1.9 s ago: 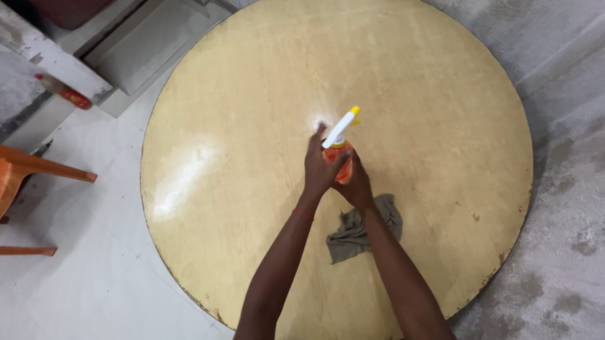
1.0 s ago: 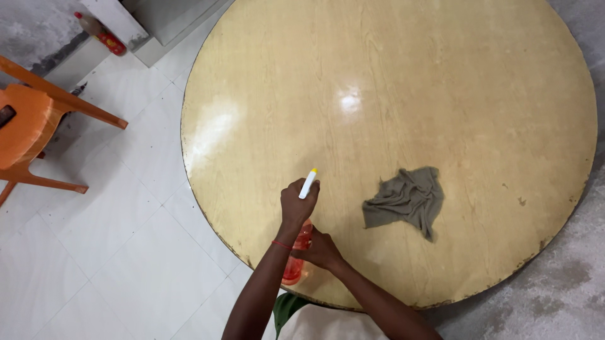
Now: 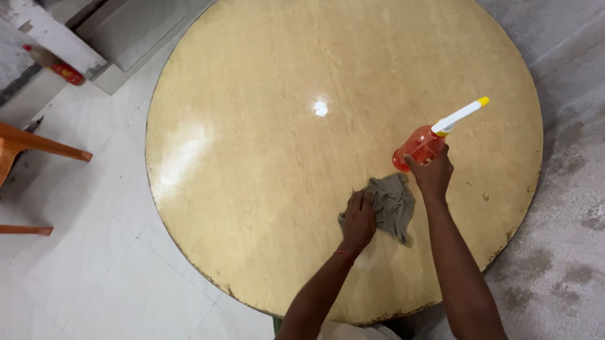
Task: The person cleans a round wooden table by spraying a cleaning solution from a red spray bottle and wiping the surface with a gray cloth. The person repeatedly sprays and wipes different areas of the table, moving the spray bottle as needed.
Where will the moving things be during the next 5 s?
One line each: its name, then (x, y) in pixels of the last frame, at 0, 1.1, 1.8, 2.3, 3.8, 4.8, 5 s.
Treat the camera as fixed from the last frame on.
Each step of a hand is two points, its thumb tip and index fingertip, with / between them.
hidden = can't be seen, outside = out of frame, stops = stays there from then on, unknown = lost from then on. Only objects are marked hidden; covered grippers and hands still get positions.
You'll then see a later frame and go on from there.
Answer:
red spray bottle: (428, 141) (420, 104) stops
gray cloth: (382, 208) (314, 127) (336, 128) (300, 154) (330, 171) (306, 103) (301, 135)
left hand: (371, 210)/(369, 193) (313, 129)/(309, 113) (338, 129)/(339, 114) (303, 159)/(296, 145) (338, 173)/(335, 156) (311, 110)/(308, 94) (306, 141)/(300, 124)
right hand: (405, 157)/(435, 142) (320, 122)/(317, 113) (345, 125)/(344, 116) (306, 152)/(302, 143) (341, 166)/(339, 156) (316, 106)/(314, 95) (310, 136)/(307, 125)

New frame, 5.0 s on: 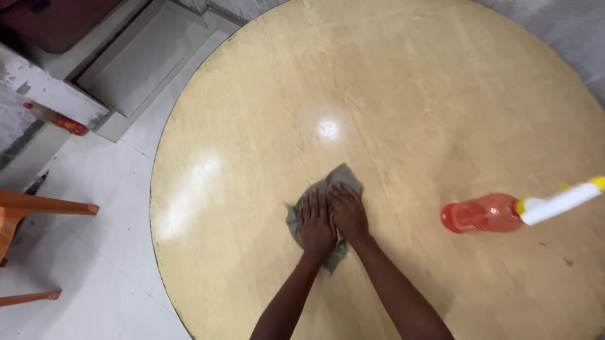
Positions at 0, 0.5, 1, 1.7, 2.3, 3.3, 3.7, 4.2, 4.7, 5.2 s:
gray cloth: (327, 212) (370, 197) (305, 203) (368, 198) (324, 231) (317, 229) (370, 243) (332, 201) (362, 255) (355, 211)
left hand: (331, 214)/(323, 194) (372, 196)/(376, 178) (309, 206)/(301, 186) (371, 198)/(372, 180) (319, 233)/(314, 213) (313, 233)/(309, 214) (367, 247)/(368, 226) (329, 201)/(329, 183) (357, 260)/(357, 240) (354, 211)/(355, 193)
right hand: (335, 205)/(330, 191) (380, 186)/(381, 175) (314, 198)/(308, 185) (376, 193)/(376, 180) (324, 224)/(319, 211) (322, 224)/(315, 213) (375, 234)/(375, 224) (339, 192)/(334, 182) (366, 247)/(363, 239) (363, 201)/(358, 189)

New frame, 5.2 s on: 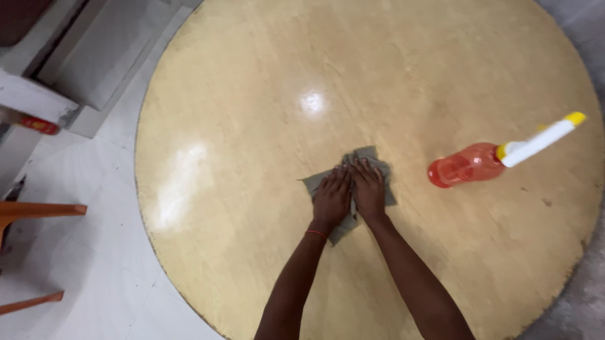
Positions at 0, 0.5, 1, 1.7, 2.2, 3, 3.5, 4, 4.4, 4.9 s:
gray cloth: (350, 189) (324, 244) (368, 192) (295, 203) (358, 188) (298, 216) (356, 188) (293, 177) (321, 231) (312, 186)
left hand: (348, 190)/(348, 170) (323, 252)/(317, 230) (367, 193)/(373, 171) (294, 209)/(286, 189) (358, 190)/(360, 168) (297, 223)/(286, 202) (357, 190)/(358, 169) (293, 180)/(286, 160) (323, 233)/(316, 213) (314, 194)/(307, 171)
right hand: (357, 178)/(351, 165) (327, 237)/(319, 225) (378, 183)/(377, 166) (296, 194)/(290, 186) (365, 177)/(366, 160) (301, 207)/(293, 198) (363, 178)/(362, 163) (295, 167)/(291, 155) (326, 220)/(322, 207) (316, 179)/(312, 166)

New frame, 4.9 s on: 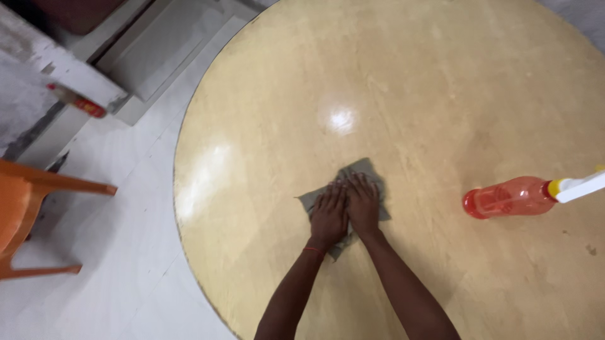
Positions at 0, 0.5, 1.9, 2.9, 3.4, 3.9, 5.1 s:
gray cloth: (345, 201) (369, 275) (395, 252) (395, 272) (338, 233) (368, 301) (374, 285)
left hand: (346, 210)/(343, 185) (371, 277)/(368, 252) (396, 256)/(396, 231) (393, 282)/(393, 255) (337, 245)/(333, 220) (369, 311)/(365, 283) (372, 297)/(371, 269)
right hand: (350, 195)/(348, 181) (375, 262)/(371, 249) (403, 242)/(399, 228) (402, 265)/(398, 250) (343, 227)/(337, 215) (376, 290)/(369, 277) (384, 278)/(377, 265)

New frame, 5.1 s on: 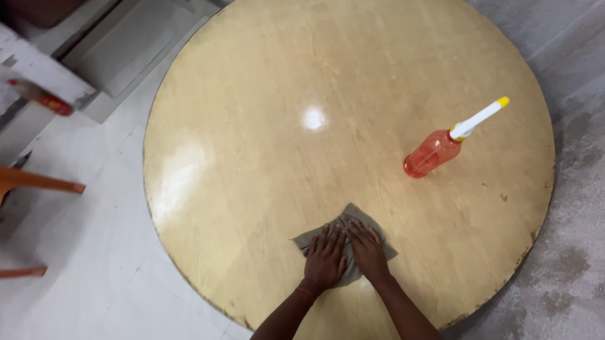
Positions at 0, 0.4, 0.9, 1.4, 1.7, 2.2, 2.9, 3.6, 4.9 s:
red spray bottle: (442, 146) (442, 146) (445, 144) (351, 302) outside outside (440, 288) (460, 160) (460, 160)
gray cloth: (345, 246) (323, 180) (316, 178) (323, 195) (323, 195) (323, 195) (323, 195) (319, 162) (320, 238)
left hand: (345, 256)/(342, 232) (323, 190)/(319, 170) (312, 191)/(306, 169) (371, 268)/(359, 227) (369, 321)/(352, 294) (343, 328)/(328, 327) (327, 292)/(308, 262) (314, 177)/(309, 171) (320, 248)/(310, 226)
right hand: (354, 241)/(348, 229) (328, 175)/(323, 165) (414, 160)/(461, 147) (325, 295)/(340, 273) outside/(321, 331) outside (402, 280)/(434, 274) (387, 204)/(387, 199) (322, 238)/(317, 227)

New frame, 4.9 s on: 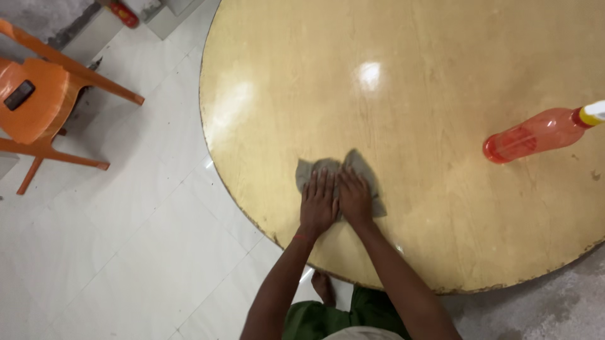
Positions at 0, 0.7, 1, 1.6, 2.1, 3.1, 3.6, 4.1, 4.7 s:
red spray bottle: (553, 128) (553, 128) (553, 128) (553, 128) (553, 128) (553, 128) (519, 110) (315, 219) (300, 288)
gray cloth: (339, 187) (384, 190) (332, 168) (365, 199) (323, 158) (350, 172) (352, 191) (355, 197) (355, 197)
left hand: (338, 199)/(332, 174) (383, 197)/(380, 172) (333, 181)/(323, 158) (366, 207)/(368, 186) (325, 167)/(320, 147) (355, 185)/(347, 164) (358, 205)/(344, 183) (320, 194)/(294, 163) (298, 229)/(295, 234)
right hand: (342, 190)/(339, 177) (388, 188)/(391, 174) (336, 168)/(331, 154) (379, 201)/(376, 187) (332, 154)/(325, 144) (359, 171)/(352, 161) (469, 135)/(522, 117) (331, 246)/(327, 215) (323, 304)/(321, 276)

